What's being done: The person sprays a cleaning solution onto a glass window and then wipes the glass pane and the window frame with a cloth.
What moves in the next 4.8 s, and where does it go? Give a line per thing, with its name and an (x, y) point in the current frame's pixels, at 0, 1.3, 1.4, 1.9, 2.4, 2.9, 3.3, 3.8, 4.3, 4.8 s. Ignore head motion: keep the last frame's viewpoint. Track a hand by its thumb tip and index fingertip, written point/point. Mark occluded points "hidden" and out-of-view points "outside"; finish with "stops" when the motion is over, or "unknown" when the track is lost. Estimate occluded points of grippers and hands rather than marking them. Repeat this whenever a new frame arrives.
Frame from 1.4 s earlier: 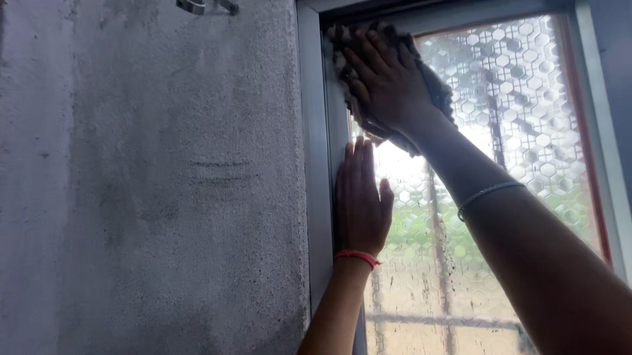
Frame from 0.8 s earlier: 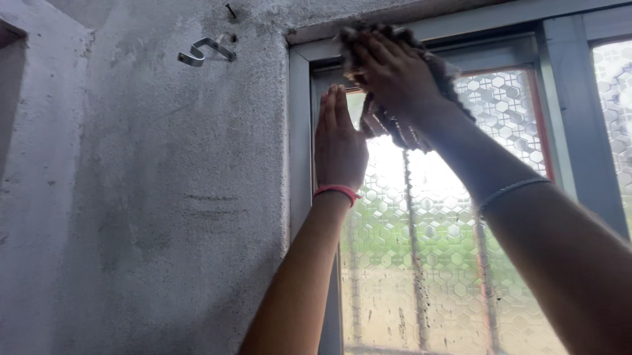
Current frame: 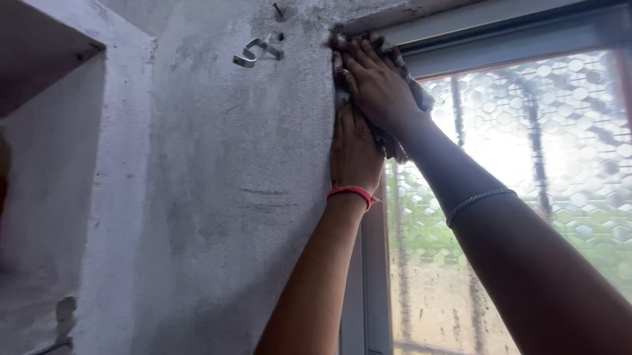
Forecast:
brown and white striped cloth: (380, 89) (411, 219) (415, 212) (456, 144) (545, 133) (468, 172) (414, 224) (470, 264) (566, 322) (394, 259)
left hand: (384, 129)/(355, 98) (363, 215)/(365, 179) (368, 217)/(373, 181) (421, 229)/(409, 187) (428, 236)/(410, 193) (407, 222)/(383, 186) (391, 265)/(373, 228) (394, 325)/(367, 278) (394, 323)/(367, 278) (380, 325)/(354, 276)
right hand: (348, 74)/(348, 55) (366, 208)/(362, 169) (367, 200)/(362, 161) (404, 138)/(400, 101) (511, 115)/(530, 78) (431, 152)/(443, 117) (375, 212)/(374, 177) (431, 245)/(429, 213) (511, 278)/(531, 250) (365, 254)/(370, 222)

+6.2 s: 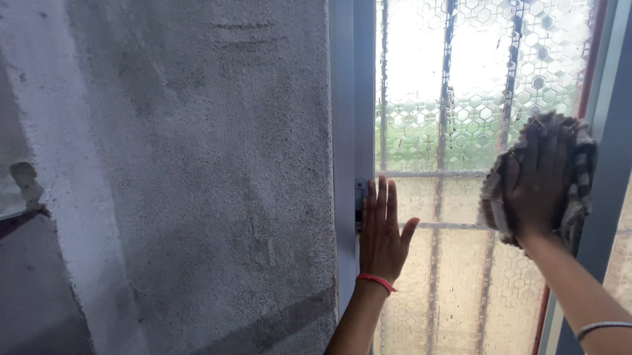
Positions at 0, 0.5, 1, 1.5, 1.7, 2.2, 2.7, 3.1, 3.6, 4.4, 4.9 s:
brown and white striped cloth: (539, 181) (400, 195) (410, 240) (518, 245) (496, 232) (376, 223) (377, 251) (371, 294) (371, 343) (409, 301) (409, 294)
left hand: (419, 219)/(390, 180) (401, 219)/(367, 187) (408, 266)/(379, 232) (407, 259)/(378, 228) (402, 259)/(375, 229) (358, 257)/(340, 227) (371, 291)/(357, 260) (366, 348)/(351, 316) outside (410, 344)/(403, 306) (416, 311)/(404, 276)
right hand: (512, 157)/(534, 126) (365, 193)/(379, 162) (378, 241)/(375, 213) (494, 221)/(520, 195) (470, 214)/(491, 190) (346, 224)/(356, 195) (346, 259)/(354, 225) (339, 305)/(349, 279) (340, 354)/(349, 327) (389, 301)/(374, 279) (394, 309)/(384, 293)

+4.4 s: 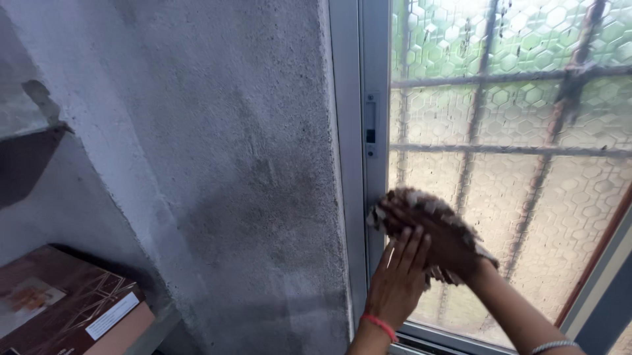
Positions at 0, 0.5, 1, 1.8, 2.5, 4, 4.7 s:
brown and white striped cloth: (431, 232) (436, 221) (431, 298) (497, 338) (454, 327) (564, 231) (534, 175)
left hand: (427, 275)/(423, 236) (439, 242)/(429, 201) (424, 310)/(413, 279) (417, 352)/(419, 316) (402, 352)/(408, 321) (469, 247)/(472, 200) (470, 172)/(466, 129)
right hand: (405, 229)/(388, 204) (415, 236)/(406, 218) (415, 312)/(403, 297) (485, 345)/(468, 326) (425, 331)/(417, 314) (498, 213)/(525, 180) (479, 161)/(496, 123)

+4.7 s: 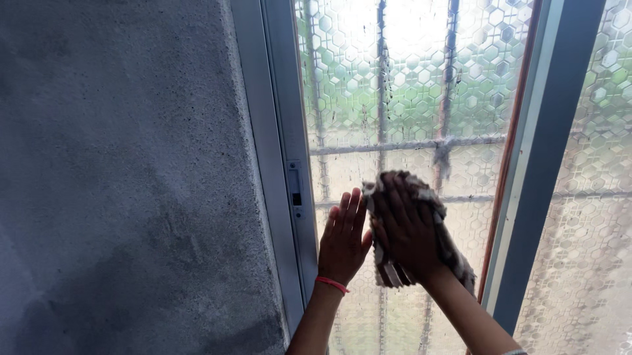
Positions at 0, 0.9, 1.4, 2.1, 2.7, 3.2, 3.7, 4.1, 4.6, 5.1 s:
brown and white striped cloth: (413, 229) (455, 160) (413, 145) (437, 114) (441, 126) (442, 74) (416, 17) outside outside outside
left hand: (372, 229)/(363, 196) (356, 216)/(351, 181) (332, 151)/(321, 109) (359, 143)/(334, 101) (369, 92)/(354, 46) (394, 79)/(376, 23) (374, 78)/(370, 32) outside outside outside
right hand: (376, 221)/(381, 191) (424, 139)/(444, 102) (372, 131)/(378, 85) (398, 94)/(408, 49) (402, 109)/(412, 61) (401, 59)/(413, 7) outside outside outside outside

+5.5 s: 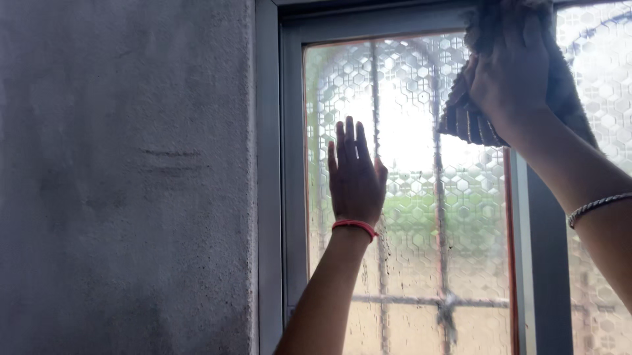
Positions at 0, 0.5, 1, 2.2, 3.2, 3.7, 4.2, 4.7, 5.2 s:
brown and white striped cloth: (512, 81) (529, 190) (509, 255) (332, 154) (437, 282) (467, 325) outside outside outside
left hand: (378, 161)/(357, 123) (487, 254)/(477, 207) (397, 301)/(389, 256) (311, 209)/(294, 172) outside/(335, 312) outside/(336, 330) outside outside outside
right hand: (474, 59)/(492, 22) (490, 169)/(509, 147) (460, 230)/(482, 191) (286, 141)/(292, 104) (389, 264)/(394, 229) (422, 294)/(446, 262) outside/(309, 332) outside outside/(429, 351)

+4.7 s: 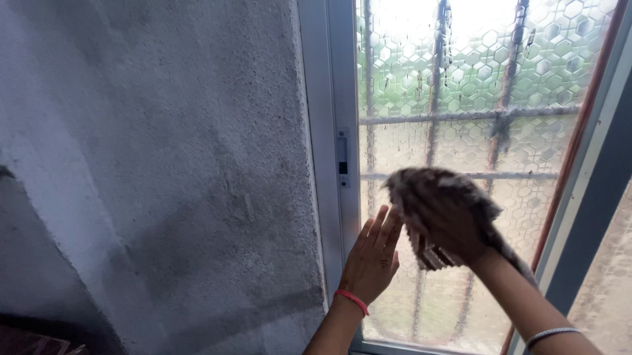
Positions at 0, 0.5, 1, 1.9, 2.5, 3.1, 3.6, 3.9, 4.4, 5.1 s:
brown and white striped cloth: (446, 217) (516, 213) (370, 226) (361, 238) (339, 293) (342, 328) (335, 329) (336, 343) (384, 343) outside
left hand: (396, 252)/(401, 212) (393, 262)/(398, 227) (336, 268)/(342, 233) (311, 283)/(319, 245) (322, 316)/(323, 281) outside/(326, 316) outside/(339, 345) outside outside/(351, 354) outside/(354, 351)
right hand: (420, 221)/(408, 200) (480, 196)/(497, 160) (337, 232)/(347, 203) (321, 241)/(336, 205) (326, 255)/(328, 247) (335, 302)/(337, 298) (329, 319)/(338, 316) (332, 341)/(342, 334) (402, 330)/(401, 325) outside/(355, 343)

